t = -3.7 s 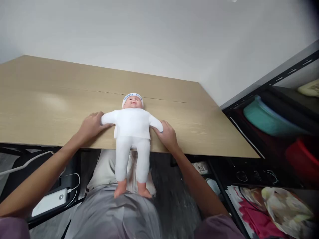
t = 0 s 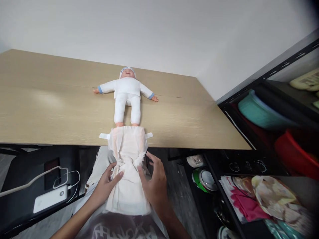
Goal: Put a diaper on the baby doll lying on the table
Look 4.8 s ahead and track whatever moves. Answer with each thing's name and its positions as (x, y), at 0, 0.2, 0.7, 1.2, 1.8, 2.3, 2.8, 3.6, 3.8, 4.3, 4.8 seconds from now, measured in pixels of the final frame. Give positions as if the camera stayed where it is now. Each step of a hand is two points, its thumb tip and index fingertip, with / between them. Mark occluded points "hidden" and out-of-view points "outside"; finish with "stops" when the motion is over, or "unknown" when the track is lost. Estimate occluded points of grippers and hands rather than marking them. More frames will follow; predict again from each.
baby doll in white outfit: (128, 93) (128, 93) (128, 93) (128, 91) (126, 84) (130, 80) (124, 81) (125, 91) (125, 90) (127, 86) (127, 86)
white disposable diaper: (129, 170) (129, 171) (125, 149) (126, 144) (128, 153) (127, 133) (127, 113) (126, 114) (126, 114) (127, 111) (128, 94)
left hand: (125, 170)/(123, 164) (126, 172)/(124, 164) (109, 129)/(119, 121) (130, 124)/(138, 126) (139, 94)/(145, 85) (138, 87)/(143, 77) (136, 98)/(142, 89) (107, 118)/(119, 116) (109, 117)/(120, 116) (119, 110)/(119, 111) (124, 80)/(123, 83)
right hand: (140, 165)/(144, 153) (126, 154)/(128, 138) (121, 150)/(120, 136) (122, 149)/(120, 136) (121, 132)/(120, 119) unknown

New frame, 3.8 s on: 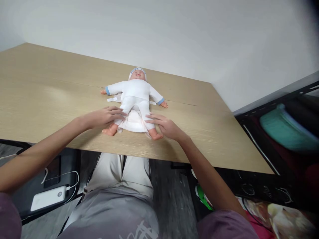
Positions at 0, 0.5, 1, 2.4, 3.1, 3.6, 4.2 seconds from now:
white disposable diaper: (133, 119) (134, 117) (137, 98) (135, 109) (135, 110) (135, 108) (135, 105)
left hand: (115, 122)/(126, 121) (127, 115)/(126, 116) (134, 82)/(132, 85) (145, 104)/(148, 95) (149, 109)/(150, 99) (148, 108)/(150, 96) (141, 88)/(142, 82)
right hand: (157, 124)/(145, 123) (149, 122)/(143, 120) (148, 87)/(147, 93) (154, 110)/(159, 110) (156, 104)/(158, 111) (145, 99)/(148, 101) (149, 105)/(144, 97)

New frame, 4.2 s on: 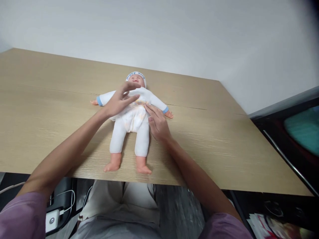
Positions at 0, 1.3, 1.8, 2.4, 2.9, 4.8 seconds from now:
left hand: (139, 97)/(141, 88) (125, 96)/(122, 96) (119, 93)/(118, 98) (131, 131)/(123, 126) (130, 126)/(126, 125) (129, 128)/(127, 118)
right hand: (150, 117)/(143, 106) (124, 100)/(124, 91) (134, 96)/(128, 93) (136, 133)/(139, 133) (134, 129)/(134, 129) (137, 126)/(140, 130)

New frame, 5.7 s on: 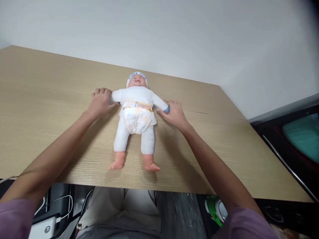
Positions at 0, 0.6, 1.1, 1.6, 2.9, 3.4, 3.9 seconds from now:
baby doll in white outfit: (137, 106) (161, 158) outside outside (131, 231) outside outside
white disposable diaper: (137, 118) (172, 183) outside outside outside outside (157, 206)
left hand: (119, 103)/(114, 94) (118, 167)/(108, 145) outside outside outside outside outside
right hand: (158, 108)/(162, 102) (177, 130)/(172, 118) (146, 215)/(137, 199) (151, 230)/(151, 225) outside outside (159, 222)/(161, 214)

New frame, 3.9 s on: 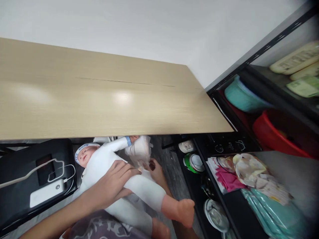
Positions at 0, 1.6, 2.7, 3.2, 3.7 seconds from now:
baby doll in white outfit: (111, 178) (110, 178) (106, 198) (124, 153) (119, 123)
white disposable diaper: (140, 153) (133, 156) (120, 142) stops
left hand: (136, 191)/(142, 174) (138, 198)/(142, 181) (83, 205)/(69, 190) (91, 149)/(87, 132) (94, 114)/(87, 112)
right hand: (143, 163)/(144, 160) (145, 139)/(143, 138) (106, 167)/(101, 156) (146, 132)/(146, 127) (142, 116)/(144, 110)

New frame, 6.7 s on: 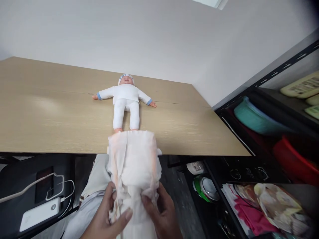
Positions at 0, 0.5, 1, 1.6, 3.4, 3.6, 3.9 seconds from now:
white disposable diaper: (134, 183) (126, 184) (128, 177) (127, 151) hidden (125, 118) (125, 118)
left hand: (127, 209)/(118, 178) (123, 180)/(121, 173) (117, 181)/(118, 174) (126, 133)/(139, 131) (134, 109)/(139, 103) (131, 118)/(136, 109) (106, 123)/(117, 119)
right hand: (141, 195)/(140, 183) (141, 175)/(146, 166) (117, 155)/(120, 138) (118, 155)/(120, 143) unknown

